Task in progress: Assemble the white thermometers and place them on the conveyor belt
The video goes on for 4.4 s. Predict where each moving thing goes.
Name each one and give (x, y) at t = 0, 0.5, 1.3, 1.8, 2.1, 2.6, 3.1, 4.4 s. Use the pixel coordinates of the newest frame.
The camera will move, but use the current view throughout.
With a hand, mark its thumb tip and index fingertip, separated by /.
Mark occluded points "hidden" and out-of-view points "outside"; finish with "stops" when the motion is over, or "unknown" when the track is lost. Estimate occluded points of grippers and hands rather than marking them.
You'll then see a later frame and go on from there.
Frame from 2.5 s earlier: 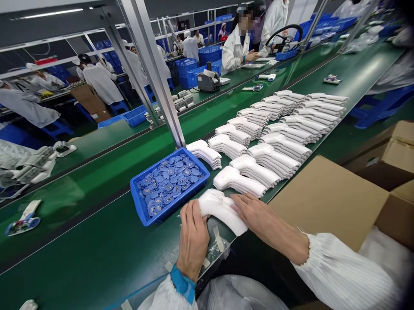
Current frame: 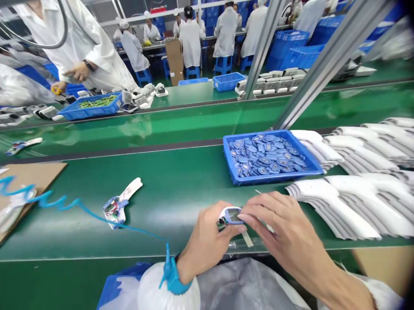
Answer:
thermometer body with circuit board: (233, 215) (229, 210) (237, 209) (228, 214) (223, 217) (202, 202) (199, 189) (230, 205)
white shell half: hidden hidden (236, 219) (230, 214) (226, 211) (203, 206) (201, 191) (228, 204)
left hand: (245, 223)/(240, 220) (234, 209)/(227, 207) (244, 212)/(236, 212) (237, 224)/(239, 226) (238, 223)/(231, 217) (200, 210)/(197, 194) (206, 192)/(202, 191) (230, 198)/(224, 199)

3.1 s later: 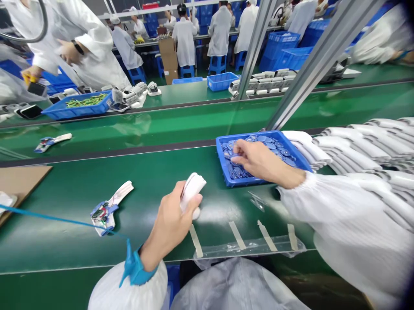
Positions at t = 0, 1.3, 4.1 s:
thermometer body with circuit board: (191, 193) (226, 209) (229, 124)
thermometer body with circuit board: (51, 142) (51, 142) (127, 126)
white shell half: (194, 194) (226, 207) (229, 123)
left hand: (198, 196)/(195, 195) (222, 202)/(217, 203) (124, 132)/(120, 135)
right hand: (234, 160)/(232, 156) (239, 210)/(232, 204) (228, 208)/(221, 205)

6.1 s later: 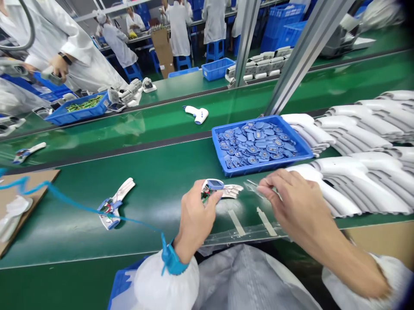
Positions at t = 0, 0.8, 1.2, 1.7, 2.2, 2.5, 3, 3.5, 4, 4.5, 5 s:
thermometer body with circuit board: (217, 189) (222, 195) (221, 196) (218, 202) (215, 208) (212, 206) (218, 208) (219, 205) (211, 197) (183, 187) (210, 179)
white shell half: hidden hidden (226, 202) (221, 206) (215, 210) (213, 210) (218, 209) (219, 206) (213, 199) (186, 189) (210, 182)
small blue end cap: hidden hidden hidden hidden hidden hidden hidden hidden hidden (226, 141) (221, 176)
left hand: (222, 192)/(219, 188) (221, 191)/(225, 189) (227, 201)/(223, 195) (226, 217)/(229, 211) (227, 213)/(227, 202) (226, 211)/(221, 203) (229, 212)/(222, 204) (227, 211)/(223, 203) (205, 206)/(204, 196) (188, 192)/(180, 185) (213, 186)/(213, 182)

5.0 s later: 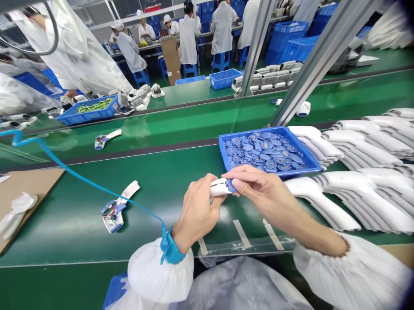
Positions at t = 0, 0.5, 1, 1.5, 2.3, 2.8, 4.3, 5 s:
thermometer body with circuit board: (219, 187) (226, 188) (230, 197) (233, 204) (221, 207) (214, 205) (265, 108) (265, 108)
thermometer body with circuit board: (106, 139) (106, 139) (106, 139) (106, 139) (106, 139) (106, 139) (167, 124) hidden
white shell half: (219, 190) (226, 192) (230, 198) (233, 203) (221, 203) (215, 205) (265, 107) (265, 107)
small blue end cap: (231, 185) (235, 191) (238, 196) (241, 200) (252, 223) (234, 219) hidden hidden
left hand: (221, 194)/(221, 190) (227, 195)/(225, 191) (232, 204)/(228, 198) (229, 205)/(225, 199) (209, 195)/(207, 198) (205, 173)/(198, 190) (169, 123)/(170, 126) (232, 212)/(231, 205)
right hand: (232, 181)/(223, 180) (233, 193)/(221, 179) (236, 203)/(230, 196) (234, 202)/(226, 195) (235, 203)/(234, 220) (216, 210)/(215, 212) (246, 214)/(240, 208) (233, 204)/(231, 210)

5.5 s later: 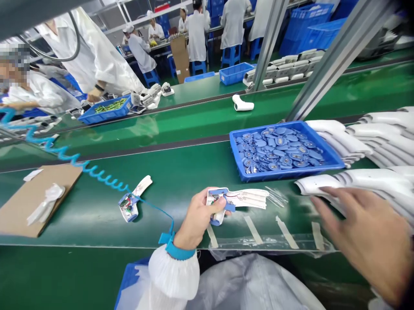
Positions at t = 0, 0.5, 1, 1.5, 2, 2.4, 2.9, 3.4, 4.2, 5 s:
thermometer body with circuit board: (230, 201) (237, 203) (235, 205) (227, 225) (205, 200) (193, 180) (234, 190) (240, 188) (245, 197) (227, 202)
white shell half: hidden (280, 206) (231, 210) (230, 219) (207, 204) (195, 180) (234, 195) (239, 192) (244, 196) (227, 200)
small blue end cap: hidden hidden hidden hidden hidden hidden (256, 189) (248, 187) (256, 195) hidden
left hand: (230, 197)/(227, 194) (238, 198)/(239, 198) (246, 216)/(236, 207) (250, 225)/(242, 217) (205, 206)/(202, 195) (200, 184)/(193, 182) (236, 200)/(233, 194) (238, 198)/(235, 189) (244, 199)/(240, 192) (217, 184)/(216, 193)
right hand: (310, 201)/(312, 193) (285, 218)/(279, 206) (239, 205)/(237, 197) (232, 184)/(241, 206) (248, 154)/(244, 155) (255, 147)/(247, 145) (257, 187)/(250, 183) (250, 185)/(239, 180) (248, 195)/(237, 189) (239, 200)/(237, 214)

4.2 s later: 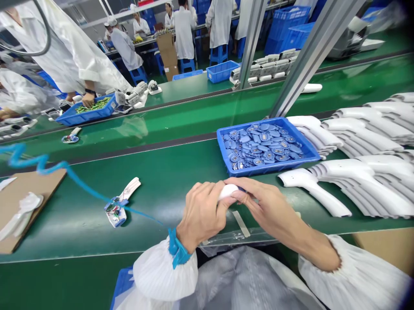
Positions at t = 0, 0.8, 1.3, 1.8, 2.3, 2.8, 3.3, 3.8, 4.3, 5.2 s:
thermometer body with circuit board: (228, 192) (213, 199) (206, 199) (134, 122) stops
thermometer body with circuit board: (119, 205) (119, 205) (119, 205) (119, 205) (124, 198) (201, 212) (213, 201) (221, 204) (217, 203) (227, 210)
white shell half: (228, 191) (213, 196) (207, 200) (133, 120) stops
white shell half: (312, 186) (312, 186) (312, 186) (312, 186) (312, 186) (312, 186) (312, 186) (312, 186) (312, 186) (292, 193)
left hand: (230, 194)/(228, 187) (204, 181)/(204, 190) (196, 169)/(195, 187) (105, 123)/(111, 135) (134, 199)/(124, 202) (212, 218)/(211, 210) (220, 202)/(217, 197) (232, 209)/(227, 210) (229, 208)/(226, 210) (224, 201)/(225, 209)
right hand: (234, 190)/(223, 185) (226, 196)/(226, 209) (209, 206)/(213, 210) unknown

